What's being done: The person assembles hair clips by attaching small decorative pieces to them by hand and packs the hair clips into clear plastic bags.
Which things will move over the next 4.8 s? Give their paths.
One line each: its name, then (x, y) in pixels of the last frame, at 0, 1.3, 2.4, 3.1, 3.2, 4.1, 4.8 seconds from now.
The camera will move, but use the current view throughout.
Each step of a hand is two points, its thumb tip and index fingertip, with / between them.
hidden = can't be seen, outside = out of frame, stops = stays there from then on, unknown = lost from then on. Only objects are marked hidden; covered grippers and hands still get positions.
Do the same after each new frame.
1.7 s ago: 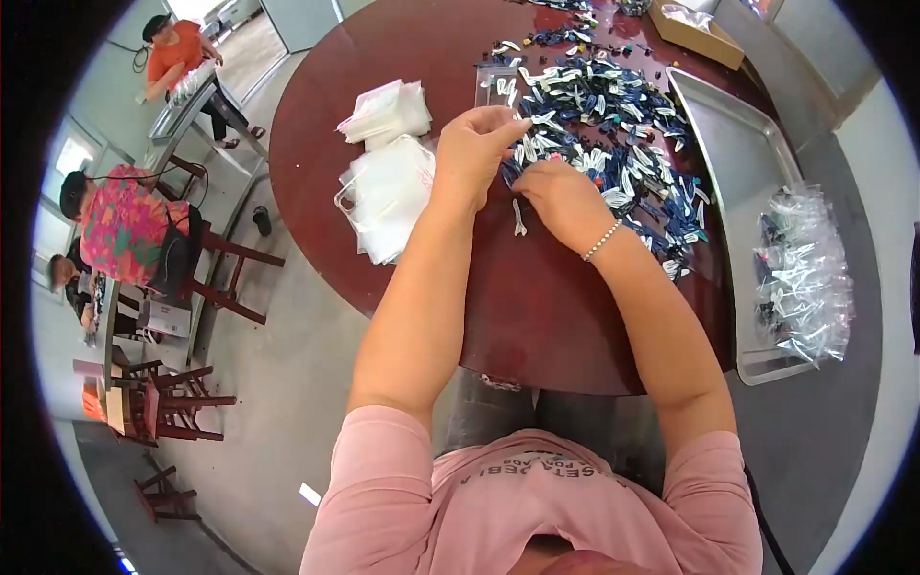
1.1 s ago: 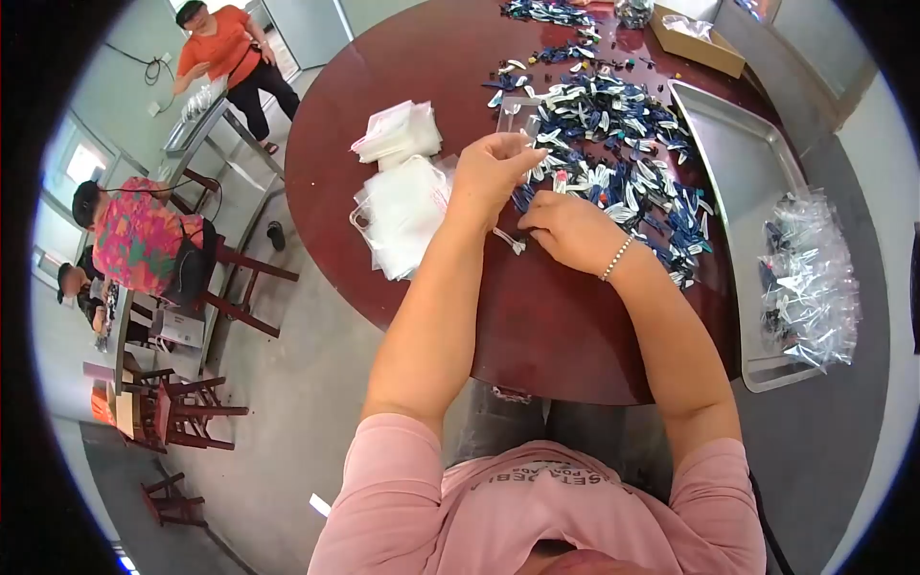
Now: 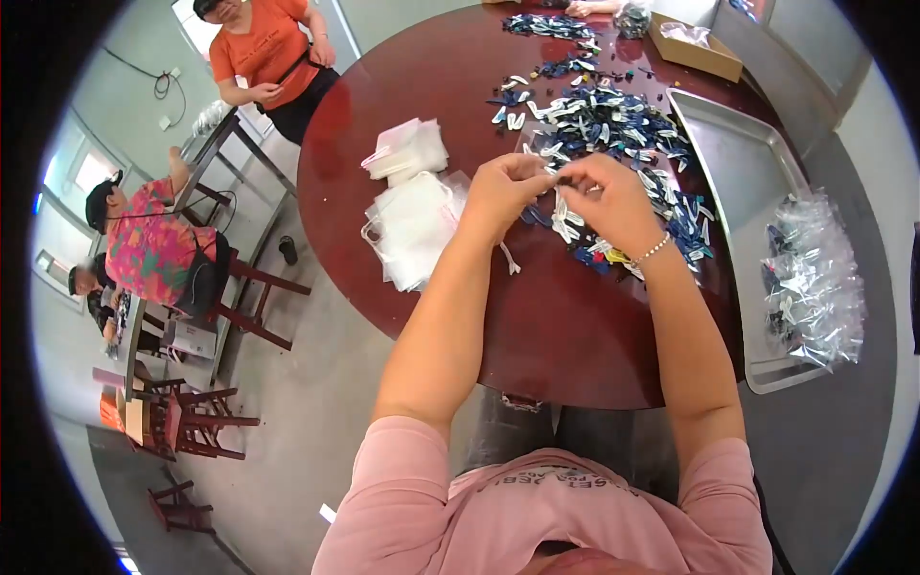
clear plastic bag: (542, 155) (517, 138) (521, 139) (512, 133) (514, 134) (524, 139) (566, 171)
left hand: (553, 178)/(542, 166) (540, 163)/(538, 159) (543, 162)/(537, 158) (537, 158)/(531, 157) (539, 159)/(533, 155) (545, 170)/(537, 162) (581, 207)/(575, 186)
right hand: (564, 194)/(562, 177) (596, 207)/(593, 202) (581, 197)/(586, 195) (541, 225)/(544, 218) (538, 226)/(542, 220) (551, 220)/(556, 212) (583, 169)/(577, 158)

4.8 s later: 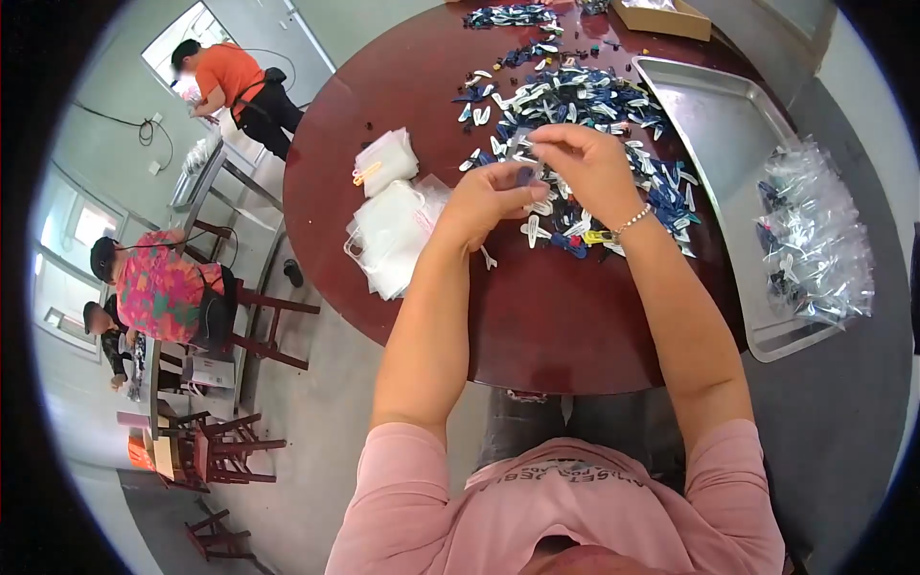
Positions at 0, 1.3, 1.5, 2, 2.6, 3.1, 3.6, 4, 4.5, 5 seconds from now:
clear plastic bag: (523, 158) (462, 134) (466, 131) (463, 128) (457, 129) (471, 134) (472, 131) (468, 130) (470, 132) (472, 137)
left hand: (543, 192)/(538, 171) (479, 145)/(483, 143) (481, 141)/(484, 143) (475, 136)/(478, 137) (470, 138)/(473, 140) (490, 150)/(490, 149) (485, 142)/(486, 141) (480, 140)/(482, 141) (483, 141)/(485, 142) (488, 149)/(488, 149)
right hand: (538, 153)/(531, 143) (562, 150)/(574, 143) (528, 128)/(547, 100) (506, 121)/(528, 94) (551, 160)/(545, 134) (564, 215)/(559, 190) (527, 165)/(555, 165) (505, 117)/(526, 99) (531, 108)/(537, 105) (560, 199)/(560, 185)

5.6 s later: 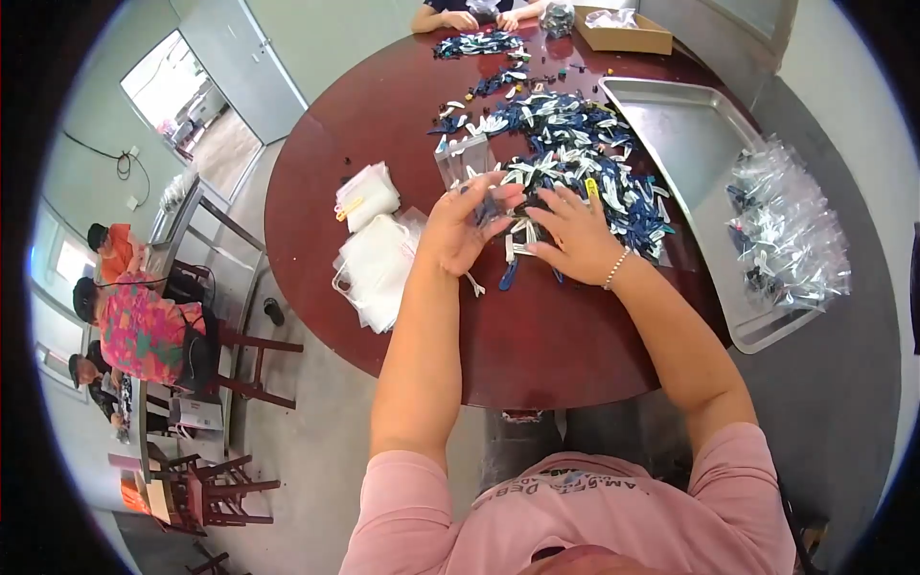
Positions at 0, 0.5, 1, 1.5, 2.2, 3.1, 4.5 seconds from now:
clear plastic bag: (469, 170) (534, 184) (763, 227) (763, 236) (763, 236) hidden hidden
left hand: (485, 183)/(498, 178) (541, 227)/(558, 223) (532, 213)/(541, 201) (510, 194)/(516, 188) (505, 193)/(507, 193) (517, 200)/(519, 199) (529, 212)/(525, 211)
right hand: (535, 251)/(533, 210) (563, 200)/(569, 197) (777, 231)/(781, 236) (795, 294)/(816, 274) (704, 324)/(705, 310) (642, 247)/(652, 240) (647, 186)/(641, 183)

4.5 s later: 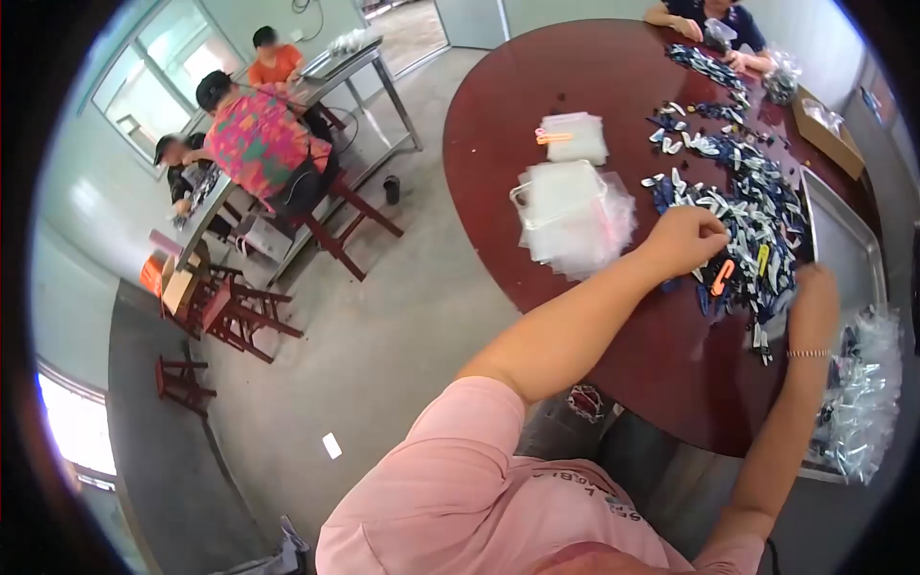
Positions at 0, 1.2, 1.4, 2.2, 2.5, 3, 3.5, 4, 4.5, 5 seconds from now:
clear plastic bag: hidden (742, 233) (742, 235) (751, 237) (743, 241) (741, 251) (733, 250) (736, 245) (741, 243) (734, 261)
left hand: (724, 242)/(718, 238) (732, 252)/(731, 247) (729, 256)/(729, 249) (732, 244)/(728, 250) (731, 249)/(725, 253) (722, 254)/(724, 248) (720, 248)/(734, 231) (722, 269)/(746, 222) (734, 265)/(747, 220) (729, 270)/(732, 257)
right hand: (808, 283)/(804, 277) (761, 250)/(769, 226) (748, 260)/(760, 232) (780, 246)/(791, 228) (755, 258)/(764, 239) (758, 265)/(754, 253) (750, 261)/(744, 257) (739, 266)/(737, 254) (759, 262)/(756, 254) (751, 274)/(749, 273)

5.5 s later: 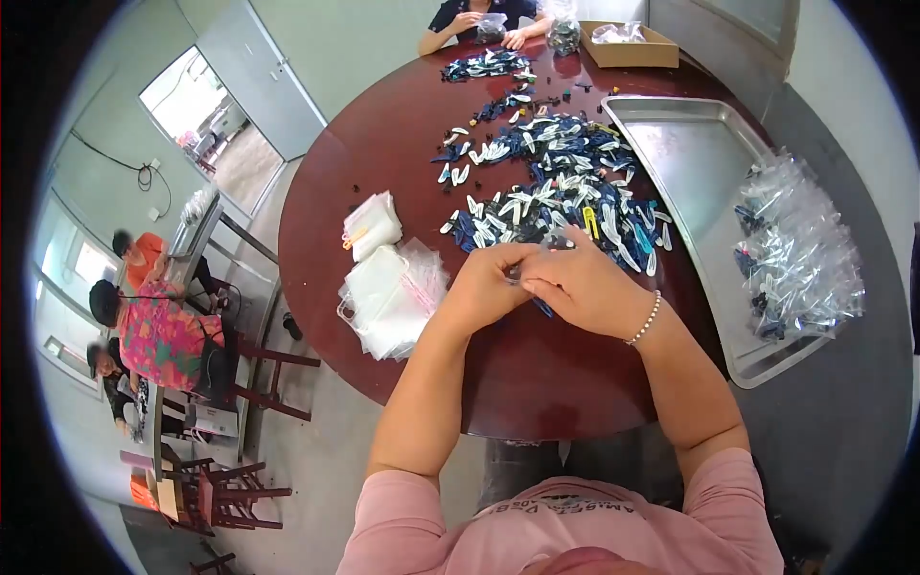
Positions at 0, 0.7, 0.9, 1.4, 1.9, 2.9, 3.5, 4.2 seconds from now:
clear plastic bag: (538, 256) (536, 258) (532, 255) (502, 218) (488, 215) (528, 235) (529, 228) (526, 227)
left hand: (535, 288)/(544, 257) (541, 307)/(552, 264) (538, 294)/(542, 270) (517, 249)/(508, 231) (506, 240)/(495, 227) (534, 267)/(525, 248) stops
right hand: (535, 287)/(534, 286) (533, 291)/(530, 291) (531, 283)/(524, 281) (628, 205)/(629, 188) (604, 216)/(607, 207) (554, 247)/(551, 233) (577, 235)/(575, 225) (586, 260)/(583, 248)

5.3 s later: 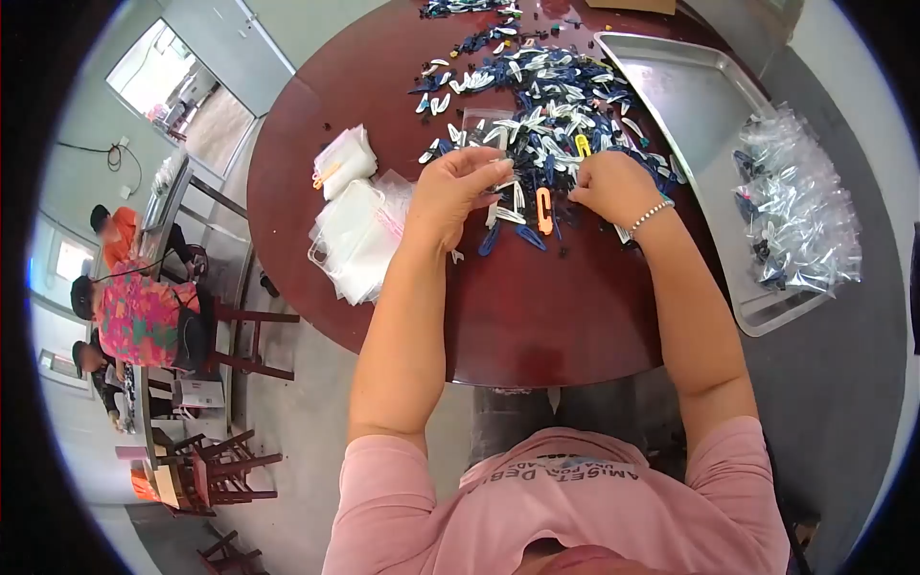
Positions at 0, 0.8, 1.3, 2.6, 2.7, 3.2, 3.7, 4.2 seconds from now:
clear plastic bag: (487, 139) (493, 141) (494, 142) (527, 165) (534, 173) (496, 152) (520, 160) (526, 165)
left hand: (504, 165)/(499, 158) (510, 169)/(503, 160) (508, 170)/(503, 161) (530, 179)/(541, 184) (534, 185)/(545, 187) (503, 158)/(516, 163) (533, 188)/(533, 183) (528, 194)/(546, 173)
right hand: (580, 196)/(592, 192) (565, 192)/(581, 186) (589, 161)/(598, 160) (561, 140)/(564, 131) (548, 158)/(550, 148) (596, 203)/(597, 193) (550, 153)/(549, 134) (545, 162)/(540, 162)

